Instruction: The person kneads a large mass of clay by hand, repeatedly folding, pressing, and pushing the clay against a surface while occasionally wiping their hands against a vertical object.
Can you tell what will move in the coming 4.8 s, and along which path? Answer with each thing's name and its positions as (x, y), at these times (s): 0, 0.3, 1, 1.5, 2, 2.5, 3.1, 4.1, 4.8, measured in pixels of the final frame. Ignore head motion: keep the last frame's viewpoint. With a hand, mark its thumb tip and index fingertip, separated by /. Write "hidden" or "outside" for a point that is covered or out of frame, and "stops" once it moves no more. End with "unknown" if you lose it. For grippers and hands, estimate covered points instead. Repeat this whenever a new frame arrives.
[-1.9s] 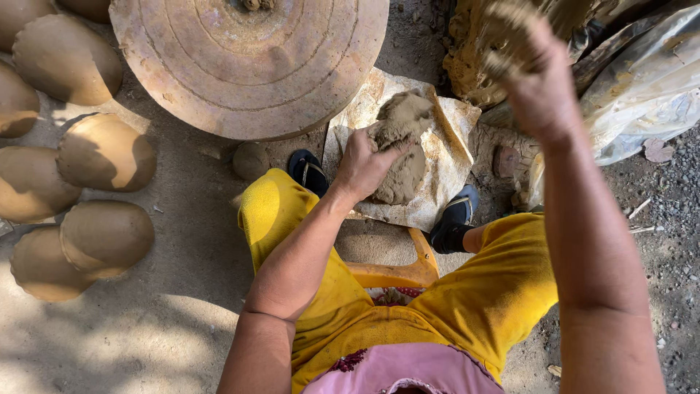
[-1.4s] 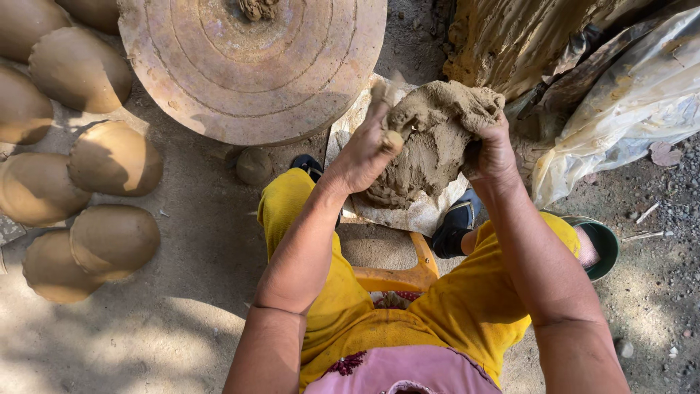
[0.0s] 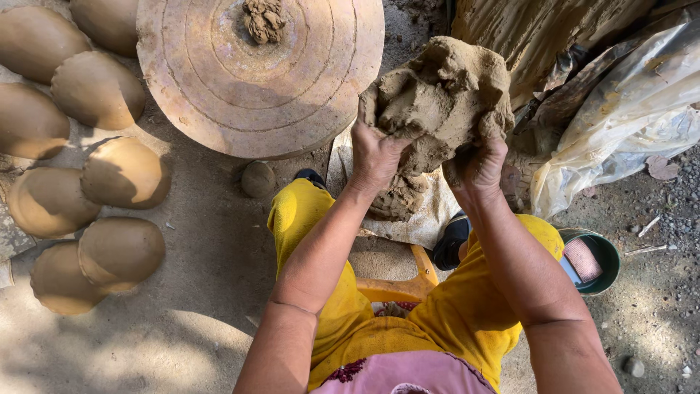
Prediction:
large lump of brown clay: (437, 103) (421, 115) (431, 142) (455, 125) (442, 133) (459, 110) (441, 126) (434, 104) (437, 148)
left hand: (416, 133)/(384, 84) (387, 127)/(373, 102) (414, 142)/(408, 120) (429, 159)/(382, 91) (409, 136)/(383, 118) (433, 151)/(350, 74) (407, 126)/(373, 111) (395, 124)/(393, 110) (410, 154)/(410, 134)
right hand: (485, 132)/(478, 120) (566, 131)/(522, 61) (428, 144)/(448, 114) (466, 113)/(485, 97) (463, 122)/(482, 105) (489, 102)/(490, 101) (468, 125)/(484, 107) (496, 125)/(491, 106) (441, 166)/(461, 119)

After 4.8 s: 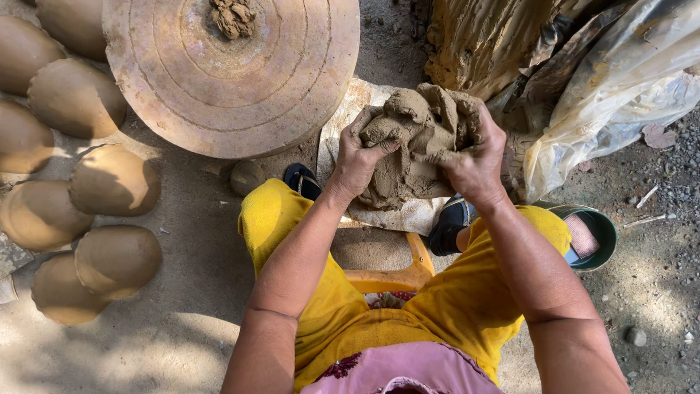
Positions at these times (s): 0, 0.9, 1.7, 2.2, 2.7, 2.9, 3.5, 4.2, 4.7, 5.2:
large lump of brown clay: (422, 136) (431, 113) (436, 120) (432, 146) (452, 111) (450, 113) (428, 116) (442, 107) (427, 113) (441, 113)
left hand: (395, 143)/(395, 123) (401, 136)/(393, 119) (416, 147)/(357, 101) (420, 150)/(408, 126) (434, 186)/(396, 94) (432, 160)/(397, 102) (396, 127)/(366, 124) (416, 156)/(390, 109) (401, 140)/(381, 115) (408, 166)/(382, 112)
right hand: (425, 155)/(446, 104) (459, 118)/(480, 90) (447, 113)/(463, 98) (459, 133)/(464, 111) (468, 103)/(489, 87) (465, 111)/(487, 94) (410, 179)/(469, 92) (449, 128)/(472, 81) (414, 128)/(451, 82) (453, 106)/(469, 85)

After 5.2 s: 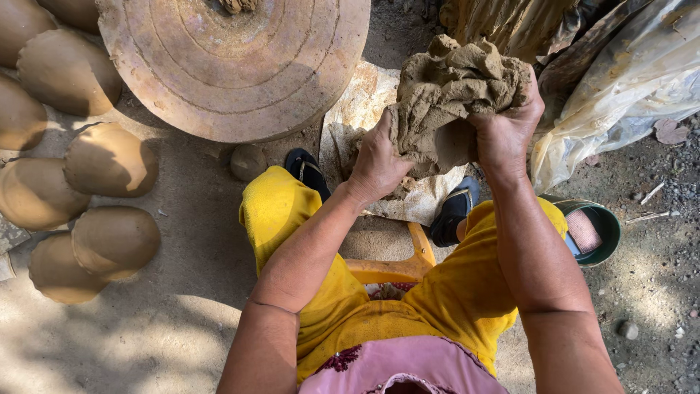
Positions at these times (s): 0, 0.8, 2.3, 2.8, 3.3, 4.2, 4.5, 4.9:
rounded lump of brown clay: hidden hidden (418, 132) (423, 112) (414, 127) (402, 137) (405, 128) (400, 145)
left hand: (415, 158)/(390, 100) (308, 83)/(286, 63) (411, 151)/(407, 113) (415, 145)/(410, 110) (422, 145)/(416, 126) (419, 117)/(419, 125) (425, 107)/(427, 116) (410, 133)/(394, 141)
right hand: (467, 95)/(485, 73) (538, 58)/(558, 17) (554, 21)/outside unknown

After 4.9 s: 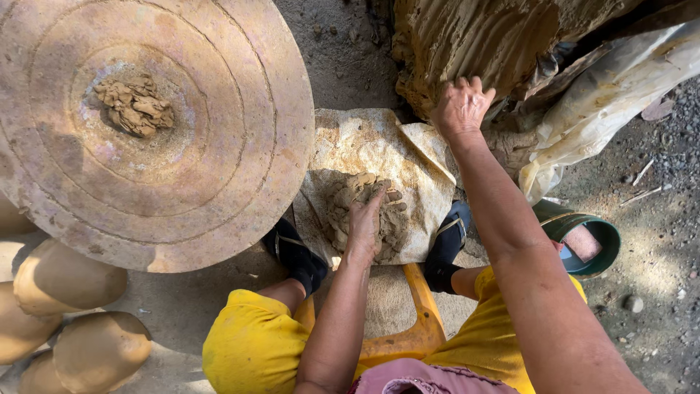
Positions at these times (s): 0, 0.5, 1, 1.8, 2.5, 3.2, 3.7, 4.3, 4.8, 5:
rounded lump of brown clay: (370, 208) (379, 219) (379, 207) (375, 231) (365, 229) (391, 230) (396, 323) (395, 334) (310, 300) (294, 284)
left hand: (378, 199)/(362, 198) (356, 188)/(363, 192) (363, 201)/(383, 190) (337, 214)/(369, 197) (308, 218)/(357, 176) (383, 218)/(378, 207) (387, 390)/(374, 297) outside/(366, 307) (326, 311)/(297, 293) (310, 290)/(275, 273)
right hand: (446, 110)/(450, 102) (390, 175)/(382, 188) (446, 60)/(452, 26) (399, 132)/(425, 135) (403, 289)/(401, 231) (399, 263)/(399, 241) (423, 295)/(409, 256) (425, 309)/(412, 267) (420, 286)/(405, 279) (409, 345)/(409, 338)

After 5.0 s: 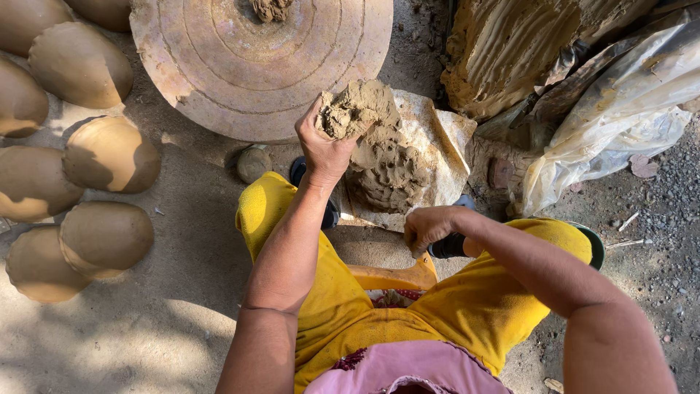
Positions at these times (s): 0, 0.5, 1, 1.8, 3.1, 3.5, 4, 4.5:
rounded lump of brown clay: (359, 112) (384, 116) (414, 134) (440, 129) (438, 143) (411, 109) (453, 126) (425, 147)
left hand: (368, 119)/(349, 99) (381, 113)/(363, 101) (410, 148)/(401, 111) (404, 131)/(366, 68) (423, 159)/(409, 107) (398, 122)/(391, 107) (422, 161)/(385, 80) (414, 137)/(408, 122)
right hand: (410, 248)/(410, 248) (412, 141)/(450, 75) (442, 178)/(453, 101) (449, 130)/(456, 111) (446, 142)/(450, 114) (459, 148)/(515, 83) (473, 123)/(483, 107) (450, 141)/(466, 116)

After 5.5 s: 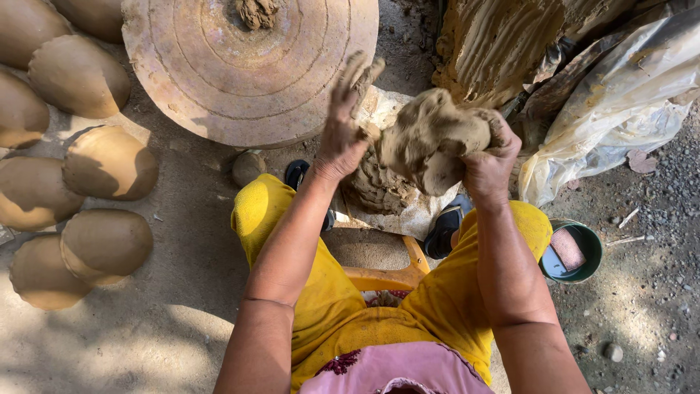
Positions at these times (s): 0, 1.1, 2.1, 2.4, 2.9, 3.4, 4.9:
rounded lump of brown clay: (432, 138) (423, 129) (407, 135) (388, 125) (381, 120) (416, 125) (428, 131)
left hand: (380, 138)/(389, 78) (380, 116)/(394, 115) (396, 130)/(399, 123) (378, 126)/(373, 108) (359, 113)/(357, 102) (390, 121)/(393, 109) (420, 141)/(412, 114)
right hand: (457, 134)/(467, 118) (435, 130)/(457, 101) (478, 138)/(495, 85) (429, 175)/(419, 135) (399, 180)/(422, 115) (439, 135)/(451, 109) (451, 137)/(457, 112)

